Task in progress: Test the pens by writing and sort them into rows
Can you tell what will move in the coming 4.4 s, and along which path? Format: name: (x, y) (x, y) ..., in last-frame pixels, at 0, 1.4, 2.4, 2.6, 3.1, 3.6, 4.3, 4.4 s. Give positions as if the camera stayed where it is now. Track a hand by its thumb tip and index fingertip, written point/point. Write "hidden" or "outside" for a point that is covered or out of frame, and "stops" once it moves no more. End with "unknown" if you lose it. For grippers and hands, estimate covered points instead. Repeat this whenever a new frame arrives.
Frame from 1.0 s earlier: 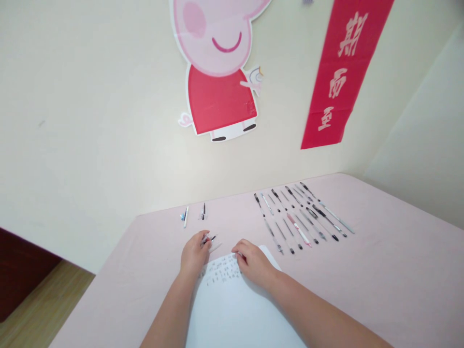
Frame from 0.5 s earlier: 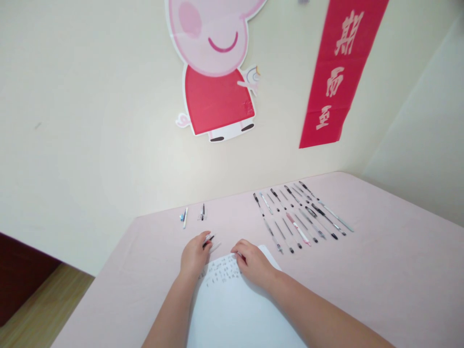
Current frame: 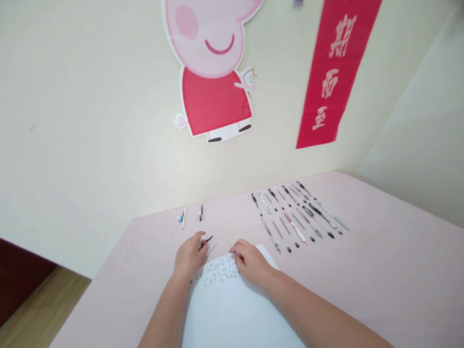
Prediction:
clear grey gel pen barrel: (204, 241) (218, 240) (219, 241) (224, 244) (241, 241) (239, 245) stops
left hand: (206, 243)/(206, 234) (217, 236)/(215, 238) (221, 240)/(218, 241) (223, 242)/(221, 244) (224, 243)/(224, 243) (201, 243)/(204, 243) (203, 244)/(205, 242) (205, 242)/(208, 241)
right hand: (237, 255)/(228, 256) (236, 250)/(232, 252) (235, 248)/(232, 242) (233, 250)/(230, 244) (234, 244)/(237, 242) (233, 247)/(236, 246) stops

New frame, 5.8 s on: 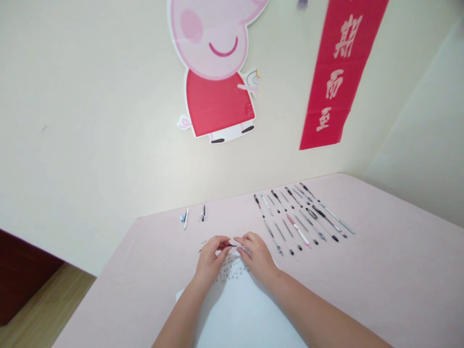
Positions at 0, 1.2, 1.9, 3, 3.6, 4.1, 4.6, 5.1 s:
clear grey gel pen barrel: (242, 247) (246, 247) (247, 246) (250, 241) (248, 243) stops
black ink refill: (223, 246) (209, 241) (208, 242) (218, 238) (222, 241) (230, 244) (230, 244) (231, 239)
left hand: (229, 247)/(230, 242) (211, 239)/(212, 237) (203, 245)/(203, 243) (211, 243)/(216, 242) (215, 244)/(220, 244) (224, 248)/(227, 248) (225, 247)/(228, 243) (203, 237)/(204, 240)
right hand: (240, 248)/(232, 241) (241, 247)/(240, 247) (242, 246)/(243, 248) (248, 241)/(244, 239) (246, 243)/(242, 241) (242, 247)/(236, 245) (242, 247)/(236, 246) (244, 245)/(239, 243)

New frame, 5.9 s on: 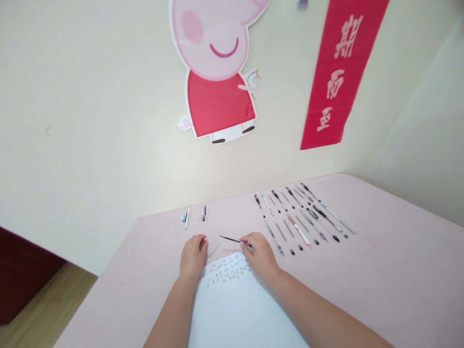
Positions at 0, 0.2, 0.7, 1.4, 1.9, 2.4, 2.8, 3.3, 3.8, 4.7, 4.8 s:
left hand: (205, 243)/(207, 239) (204, 243)/(207, 238) (204, 238)/(208, 233) (211, 236)/(210, 236) (214, 237)/(213, 236) (217, 238)/(214, 233) (220, 240)/(215, 229) (221, 240)/(215, 230) (211, 243)/(210, 243) (214, 240)/(211, 237) (212, 240)/(210, 236)

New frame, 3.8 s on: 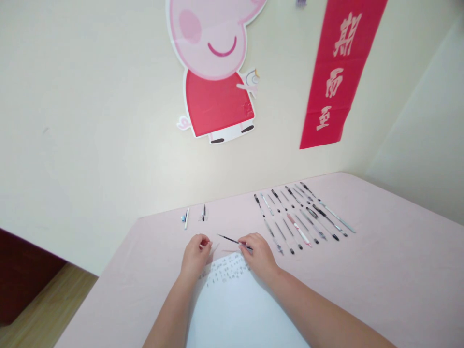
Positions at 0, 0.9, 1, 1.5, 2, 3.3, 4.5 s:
translucent pen cap: hidden (204, 238) (204, 237) (202, 238) (202, 239) (209, 238) (219, 239)
left hand: (211, 243)/(210, 243) (213, 240)/(211, 237) (212, 240)/(210, 236) (210, 237)/(209, 234) (209, 237)/(207, 231) (215, 238)/(211, 235) (226, 242)/(224, 238)

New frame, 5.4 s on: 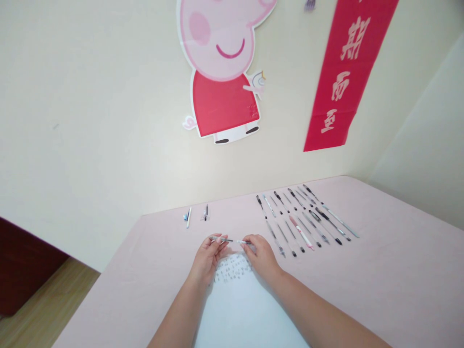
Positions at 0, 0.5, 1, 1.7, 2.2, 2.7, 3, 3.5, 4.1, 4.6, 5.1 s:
left hand: (222, 239)/(220, 236) (220, 237)/(218, 235) (220, 237)/(217, 235) (219, 237)/(218, 235) (214, 236)/(217, 235) stops

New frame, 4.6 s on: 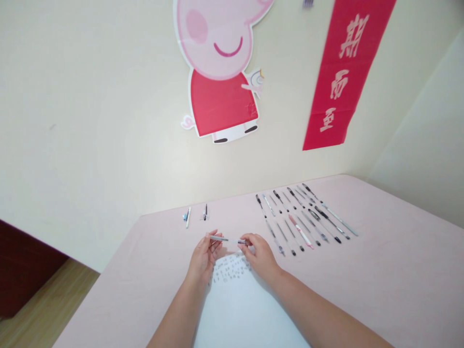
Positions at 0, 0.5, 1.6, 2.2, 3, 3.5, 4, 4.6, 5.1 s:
clear grey gel pen barrel: (232, 241) (233, 241) (233, 239) (243, 237) (245, 246) (268, 245) (269, 255) stops
translucent pen cap: hidden hidden hidden hidden (230, 255) (242, 269) (241, 273) stops
left hand: (210, 235)/(216, 232) (211, 234)/(217, 232) (211, 232)/(217, 231) (206, 234)/(207, 235) (239, 252)/(242, 248) (243, 272)/(252, 268) (250, 286)/(253, 270) stops
right hand: (242, 245)/(240, 243) (242, 246)/(240, 241) (242, 243)/(240, 241) (249, 233)/(249, 232) (238, 245)/(233, 238) (252, 251)/(252, 253) (258, 265)/(257, 268) stops

